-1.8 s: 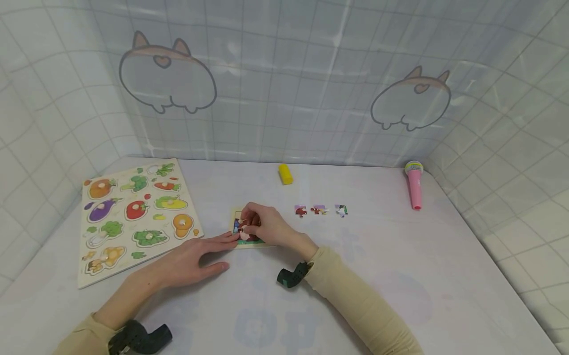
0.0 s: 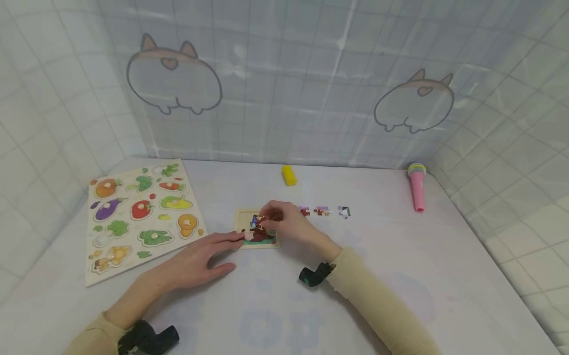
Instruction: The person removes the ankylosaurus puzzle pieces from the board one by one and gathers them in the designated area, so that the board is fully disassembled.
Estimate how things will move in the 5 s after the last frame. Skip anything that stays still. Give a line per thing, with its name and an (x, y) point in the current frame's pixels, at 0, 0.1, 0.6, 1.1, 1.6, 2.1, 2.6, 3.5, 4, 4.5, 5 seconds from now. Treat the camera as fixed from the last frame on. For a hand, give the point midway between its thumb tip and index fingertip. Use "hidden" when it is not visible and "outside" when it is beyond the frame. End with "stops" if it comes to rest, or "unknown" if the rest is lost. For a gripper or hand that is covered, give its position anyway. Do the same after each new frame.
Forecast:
blue, white and brown edge puzzle piece: (258, 222) (267, 220) (302, 219) (307, 224) stops
right hand: (252, 221) (261, 220) (297, 218) (303, 224) (302, 227) (302, 228) (302, 227) (301, 229) (301, 228) (301, 228) (298, 224)

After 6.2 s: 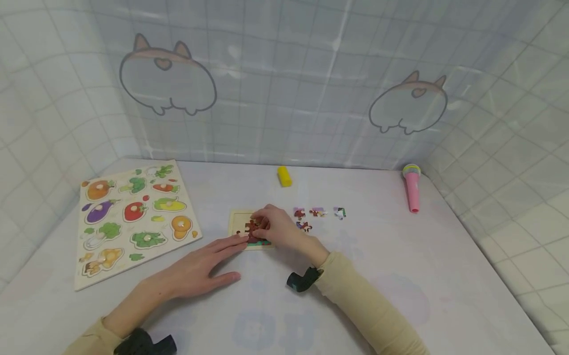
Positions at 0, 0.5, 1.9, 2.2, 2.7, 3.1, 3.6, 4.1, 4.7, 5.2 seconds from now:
dark brown cross-shaped puzzle piece: (252, 228) (252, 227) (252, 227) (252, 226) (252, 226) (254, 223) (254, 222) (277, 221) (314, 220) (321, 223)
left hand: (235, 263) (235, 263) (235, 264) (235, 264) (235, 264) (235, 264) (235, 263) (235, 263) (236, 262) (248, 261)
right hand: (243, 227) (242, 228) (243, 226) (241, 226) (242, 226) (242, 223) (242, 222) (267, 220) (305, 219) (314, 223)

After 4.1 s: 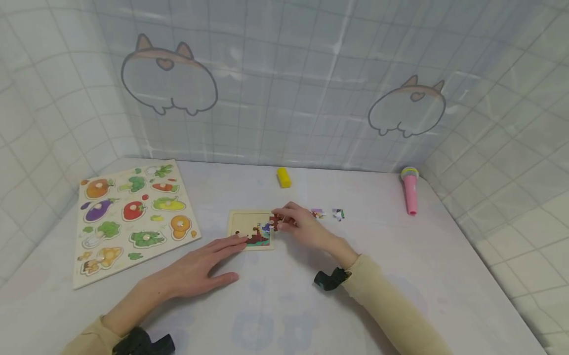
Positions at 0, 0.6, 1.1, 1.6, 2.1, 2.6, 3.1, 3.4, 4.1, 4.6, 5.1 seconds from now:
dark brown cross-shaped puzzle piece: (276, 222) (313, 221) (320, 224) stops
left hand: (234, 263) (235, 262) (247, 261) (249, 262) unknown
right hand: (266, 220) (304, 220) (313, 224) (311, 229) (310, 229) (311, 229) (312, 229) (312, 228) (312, 228) (314, 223) (270, 217)

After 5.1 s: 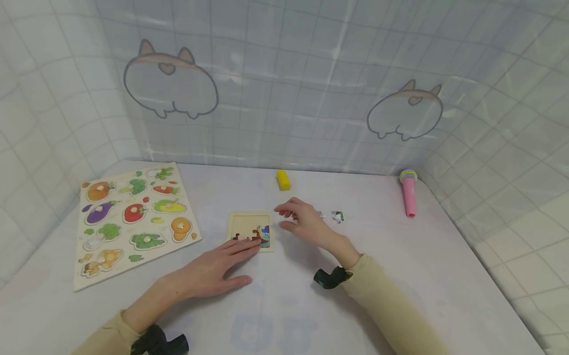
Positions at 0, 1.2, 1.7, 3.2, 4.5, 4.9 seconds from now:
blue and purple edge puzzle piece: (264, 230) (264, 230) (265, 230) (264, 229) (264, 227) (301, 216)
right hand: (270, 219) (252, 234) (252, 235) (251, 234) (256, 228) (294, 219)

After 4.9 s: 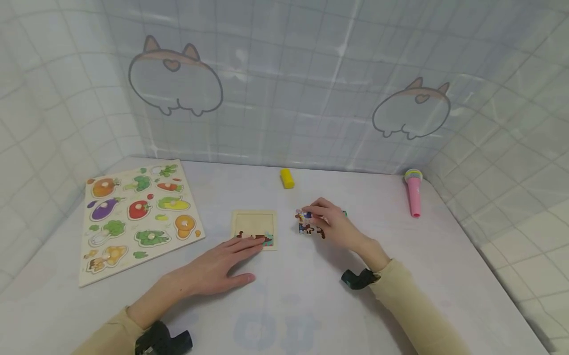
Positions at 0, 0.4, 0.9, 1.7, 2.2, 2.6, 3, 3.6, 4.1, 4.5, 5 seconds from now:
blue and purple edge puzzle piece: (305, 215) (339, 215) (343, 224) (342, 229) stops
right hand: (298, 218) (332, 218) (338, 225) (336, 232) (337, 232) (338, 233) (339, 234) (281, 229) (253, 237) (247, 239) (233, 239)

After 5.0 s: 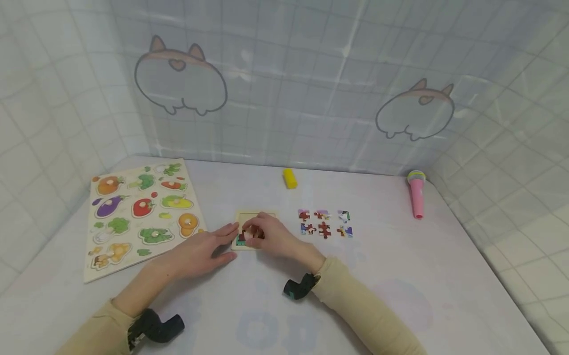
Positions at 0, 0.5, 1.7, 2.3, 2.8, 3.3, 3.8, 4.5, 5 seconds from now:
green and brown corner puzzle piece: (243, 240) (243, 238) (243, 238) (247, 238) (252, 238) (273, 236) (306, 241) (309, 247) (309, 248)
right hand: (235, 238) (234, 239) (236, 233) (239, 232) (243, 232) (264, 230) (299, 235) (302, 245) (301, 248)

